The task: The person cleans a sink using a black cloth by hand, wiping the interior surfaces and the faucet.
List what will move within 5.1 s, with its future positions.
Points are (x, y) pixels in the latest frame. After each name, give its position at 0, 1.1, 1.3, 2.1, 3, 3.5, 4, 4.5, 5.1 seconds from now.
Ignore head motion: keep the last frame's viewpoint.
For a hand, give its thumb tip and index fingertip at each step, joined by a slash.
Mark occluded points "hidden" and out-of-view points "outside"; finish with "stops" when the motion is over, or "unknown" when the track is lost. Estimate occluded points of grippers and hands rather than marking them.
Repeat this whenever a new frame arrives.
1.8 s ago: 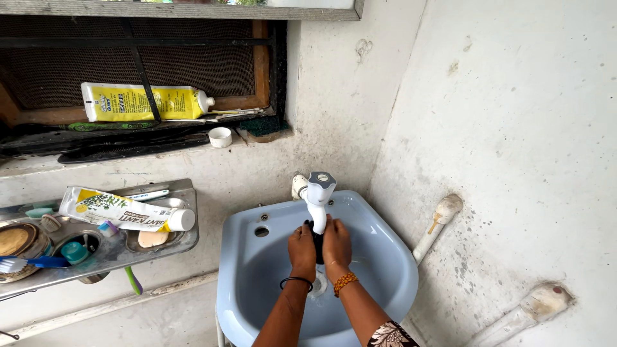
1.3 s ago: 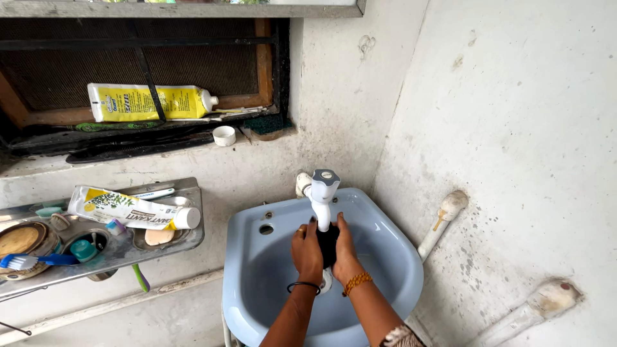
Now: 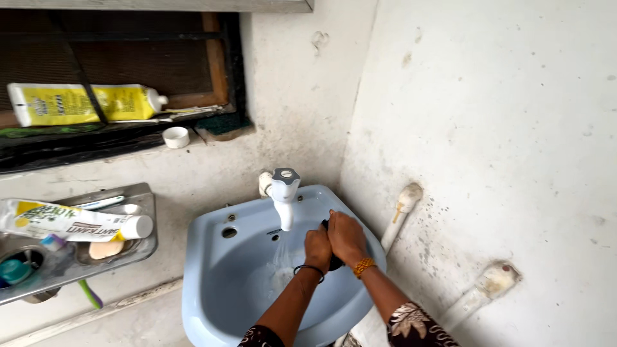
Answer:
black cloth: (334, 258) (271, 270) (269, 272) (268, 268) (275, 288) (268, 263) (268, 267) (280, 271) (293, 256)
left hand: (321, 225)/(330, 238) (265, 243)/(261, 257) (262, 245)/(260, 255) (256, 241)/(256, 248) (277, 246)/(271, 255) (244, 225)/(273, 235) (265, 240)/(272, 258) (274, 246)/(266, 265) (252, 245)/(249, 237)
right hand: (330, 212)/(333, 228) (258, 176)/(272, 179) (268, 173)/(274, 177) (284, 227)/(302, 220) (269, 249)/(262, 272) (269, 236)/(270, 241) (258, 241)/(268, 241) (286, 239)/(280, 248) (297, 242)/(330, 229)

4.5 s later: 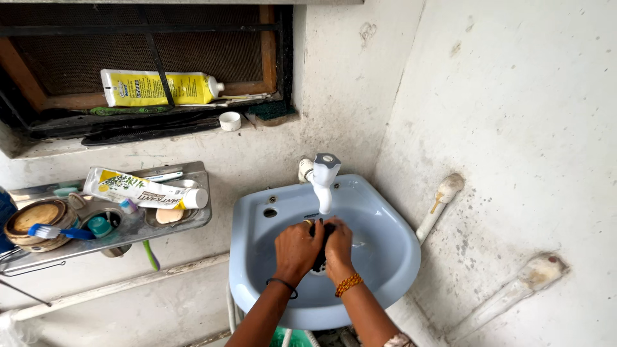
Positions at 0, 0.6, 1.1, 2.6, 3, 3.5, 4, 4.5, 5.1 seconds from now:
black cloth: (322, 247) (336, 234) (331, 219) (349, 261) (304, 233) (318, 287) (358, 221) (304, 287) (245, 240)
left hand: (320, 222)/(311, 239) (302, 218)/(297, 212) (310, 251)/(300, 216) (300, 268)/(285, 236) (279, 257)/(270, 227) (292, 249)/(284, 227) (298, 255)/(286, 246) (278, 252)/(274, 238) (264, 247)/(243, 224)
right hand: (328, 220)/(322, 228) (341, 221)/(371, 213) (335, 196)/(338, 175) (361, 267)/(370, 254) (281, 235)/(288, 223) (343, 305)/(322, 307) (332, 255)/(341, 222) (298, 289)/(293, 285) (249, 278)/(239, 244)

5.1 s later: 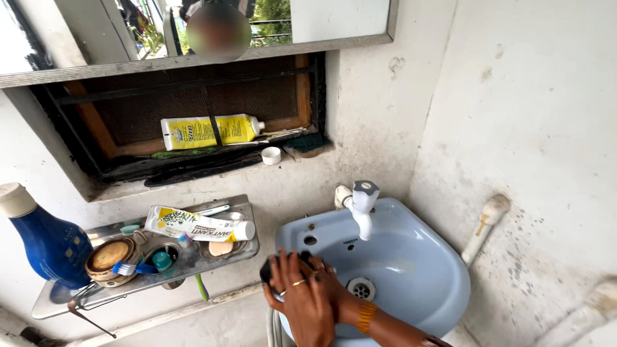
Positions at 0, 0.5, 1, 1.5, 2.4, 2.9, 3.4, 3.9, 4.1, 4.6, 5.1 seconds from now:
black cloth: (287, 268) (293, 252) (289, 292) (296, 233) (349, 342) (441, 270) (407, 291) (394, 307) (393, 304) (375, 301) (401, 288)
left hand: (310, 275)/(288, 252) (307, 275)/(284, 255) (345, 303)/(325, 270) (335, 283)/(303, 256) (340, 288)/(350, 290) (363, 308)/(347, 303) (345, 308)/(339, 322) (346, 303)/(341, 321) (346, 305)/(342, 321) (344, 308)/(340, 322) (343, 309)/(341, 316)
right hand: (294, 307)/(281, 273) (291, 295)/(286, 271) (318, 329)/(300, 300) (288, 256)/(280, 240) outside/(332, 337) (430, 275)/(438, 293) (400, 299)/(414, 317) (374, 325)/(384, 344) (382, 323)/(401, 343) (354, 316)/(365, 332) (383, 300)/(397, 309)

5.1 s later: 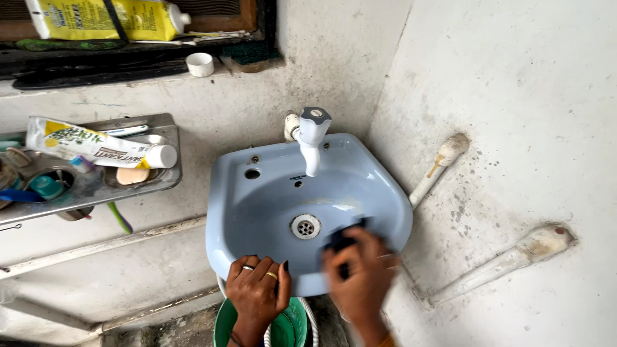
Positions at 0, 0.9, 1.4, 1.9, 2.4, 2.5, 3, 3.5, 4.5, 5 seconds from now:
black cloth: (347, 243) (341, 256) (372, 236) (369, 192) (378, 228) (370, 232) (361, 171) (348, 252) (254, 201) (292, 275)
left hand: (281, 263)/(279, 270) (327, 274)/(322, 248) (356, 274)/(341, 236) (373, 256)/(357, 220) (372, 279)/(346, 228) (370, 281)/(346, 227) (375, 274)/(346, 224) (336, 263)/(329, 225) (253, 241)/(243, 213) (256, 236)/(246, 213)
right hand: (327, 255)/(340, 265) (322, 284)/(329, 252) (366, 251)/(369, 232) (352, 193)/(354, 173) (368, 236)/(370, 221) (372, 229)/(374, 223) (357, 182)/(362, 164) (349, 263)/(358, 260) (251, 203)/(253, 195) (274, 270)/(256, 251)

